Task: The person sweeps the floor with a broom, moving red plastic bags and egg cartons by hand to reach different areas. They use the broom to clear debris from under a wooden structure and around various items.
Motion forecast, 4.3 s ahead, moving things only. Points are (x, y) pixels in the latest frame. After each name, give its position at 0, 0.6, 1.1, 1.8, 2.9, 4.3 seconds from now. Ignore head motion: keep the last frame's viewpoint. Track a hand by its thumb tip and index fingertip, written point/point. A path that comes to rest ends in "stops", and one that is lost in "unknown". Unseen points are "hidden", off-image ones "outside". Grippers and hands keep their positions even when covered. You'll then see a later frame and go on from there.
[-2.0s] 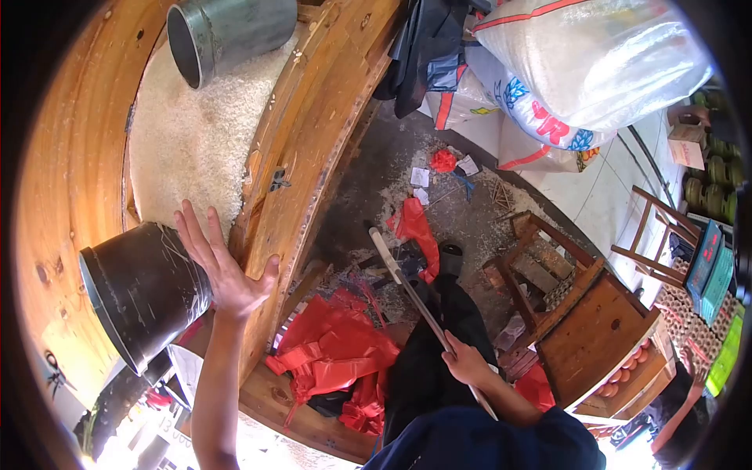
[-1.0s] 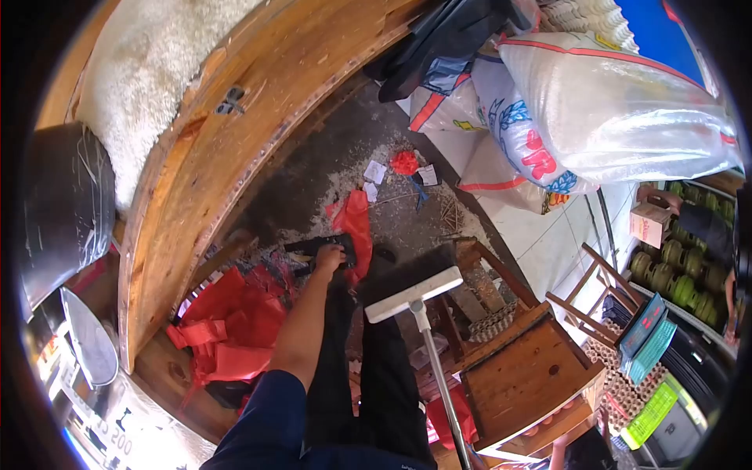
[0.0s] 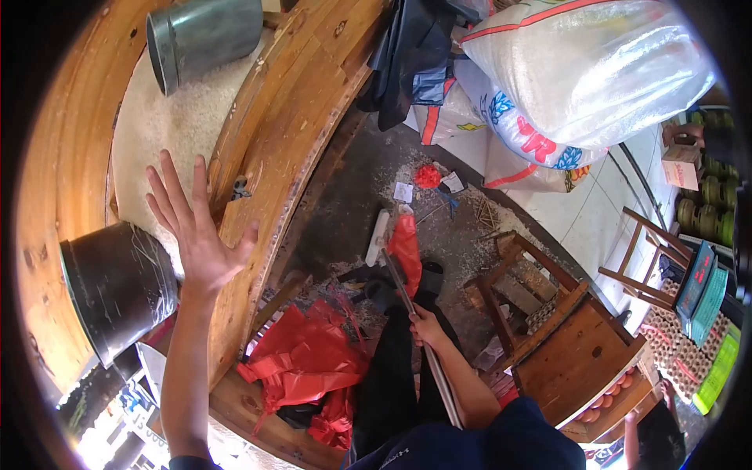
white broom with metal handle: (402, 291) (422, 254) (446, 240) (457, 271) (443, 276) (372, 341)
torn red plastic bag: (405, 247) (414, 242) (414, 242) (430, 244) (421, 251) (436, 270)
ball of red plastic string: (428, 176) (438, 176) (452, 202) hidden hidden (438, 258)
crumpled black plastic package: (374, 288) (374, 288) (374, 288) (374, 288) (374, 288) (393, 286)
white paper slip: (403, 192) (424, 197) hidden hidden hidden hidden
left hand: (255, 213)/(199, 154) (263, 219)/(214, 158) (265, 224)/(219, 159) (258, 220)/(218, 161) (254, 221)/(212, 169) (263, 232)/(227, 174)
right hand: (410, 315)/(407, 304) (423, 275)/(419, 270) (446, 262)/(445, 264) (449, 297)/(447, 299) (437, 288)/(434, 285) (374, 368)/(373, 364)

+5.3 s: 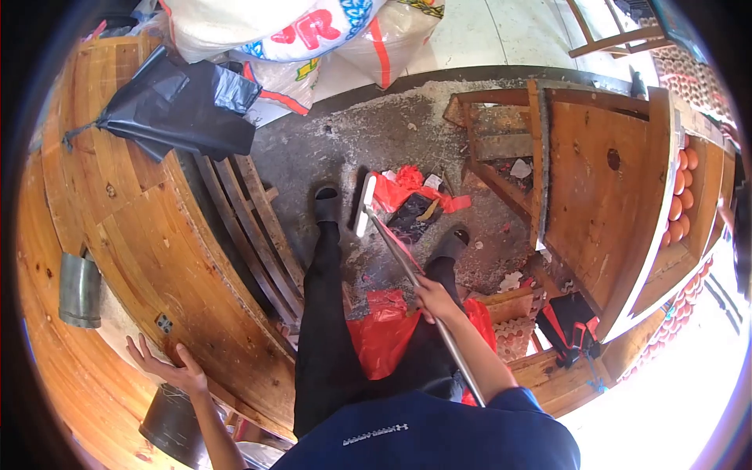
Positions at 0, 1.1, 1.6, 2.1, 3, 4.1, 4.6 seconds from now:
white broom with metal handle: (402, 258) (461, 431) (491, 432) (489, 418) (477, 370) (488, 266) (510, 264)
left hand: (176, 341)/(139, 336) (396, 248)/(398, 227) (422, 223)/(426, 213) (321, 225)/(302, 202) (362, 356)/(366, 328) (465, 239)/(468, 238) (455, 228)/(460, 228)
right hand: (415, 290)/(411, 276) outside outside (450, 451)/(459, 434) (418, 406)/(418, 398) (446, 277)/(450, 277) (495, 267)/(501, 270)

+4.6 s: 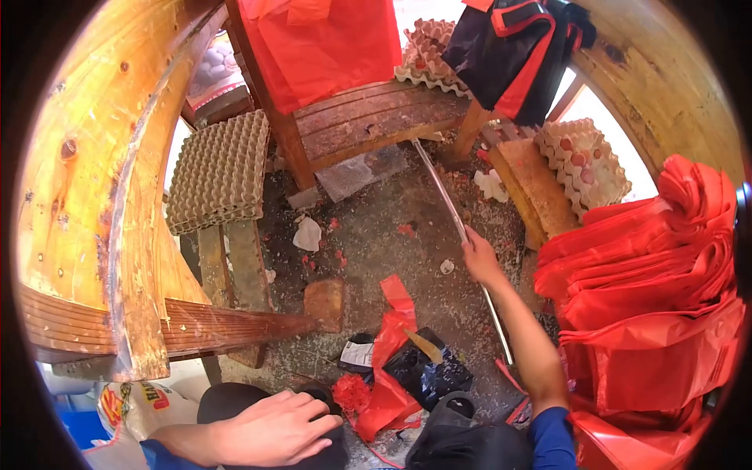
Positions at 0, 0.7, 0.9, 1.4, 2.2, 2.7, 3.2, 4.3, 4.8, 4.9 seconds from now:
white broom with metal handle: (451, 211) (447, 263) (438, 245) (443, 295) (440, 305) (350, 302) (390, 259) (395, 282) (368, 271) (355, 271)
clear bubble wrap sheet: (358, 172) (358, 172) (358, 172) (358, 267) (375, 285) (378, 260) stops
large white tissue: (420, 149) (420, 149) (424, 149) (423, 181) (420, 239) stops
crumpled white tissue: (307, 234) (307, 234) (307, 234) (307, 234) (307, 234) (307, 234) (313, 272) stops
left hand: (327, 444)/(334, 424) (338, 464)/(345, 442) outside/(354, 446) outside/(349, 451) outside/(349, 456) outside/(351, 453) outside/(346, 453) outside/(341, 457) outside/(341, 453) outside/(344, 448)
right hand: (465, 241)/(467, 224) (489, 360)/(489, 332) (469, 314)/(471, 290) (490, 379)/(490, 352) (512, 389)/(507, 362) (433, 330)/(416, 313) (474, 263)/(459, 252) (481, 308)/(473, 295) (436, 303)/(428, 289) (411, 307)/(401, 290)

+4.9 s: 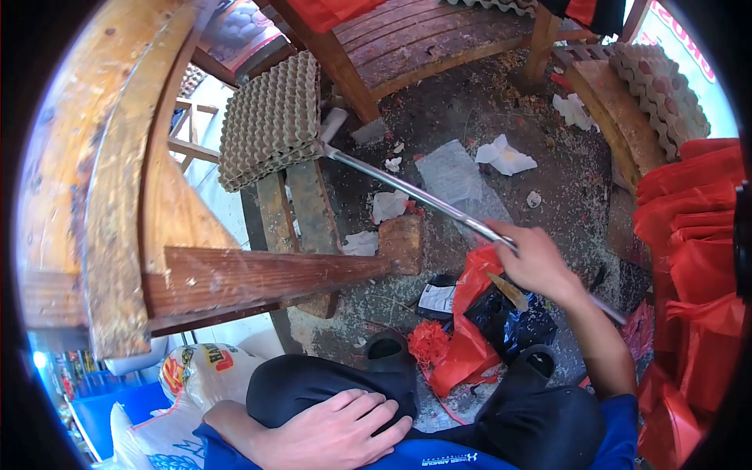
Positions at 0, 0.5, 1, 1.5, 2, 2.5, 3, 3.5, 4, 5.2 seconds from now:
white broom with metal handle: (432, 201) (347, 165) (460, 174) (438, 152) (469, 79) (476, 119) (525, 71) hidden hidden hidden
clear bubble wrap sheet: (461, 188) (461, 188) (461, 188) (461, 188) (461, 188) (461, 188) (461, 188) hidden hidden (575, 382)
crumpled white tissue: (389, 206) (389, 206) (389, 206) (389, 206) (408, 199) (403, 208) (416, 236) hidden hidden (465, 431)
small white tissue scrap: hidden hidden (352, 205) (364, 219) (352, 186) (367, 190) (413, 175) hidden hidden hidden
left hand: (394, 450)/(410, 421) (394, 426)/(414, 391) (392, 434)/(414, 406) (401, 452)/(417, 425) (399, 462)/(416, 436) (395, 465)/(420, 446) (399, 460)/(420, 443) (408, 425)/(408, 403) unknown
right hand: (501, 242)/(488, 222) (375, 182)/(367, 176) (553, 191)/(527, 176) (525, 127)/(498, 127) (606, 28)/(580, 22) (587, 89)/(563, 83) (651, 58)/(634, 49) (526, 42)/(521, 23) (415, 92)/(413, 73) (374, 263)/(481, 266)

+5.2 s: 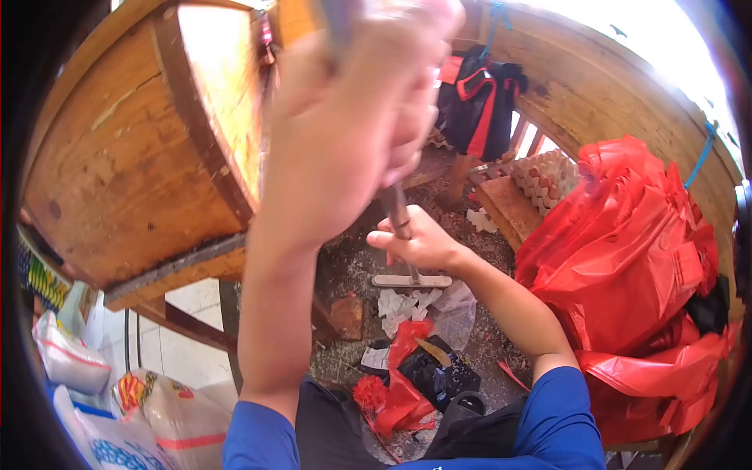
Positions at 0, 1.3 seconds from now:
white broom with metal handle: (399, 217) (412, 286)
clear bubble wrap sheet: (454, 311) (438, 315)
crumpled white tissue: (399, 310) (392, 291)
left hand: outside/(421, 76) (340, 373)/(350, 359)
right hand: (368, 239)/(396, 249) (435, 282)/(435, 266)

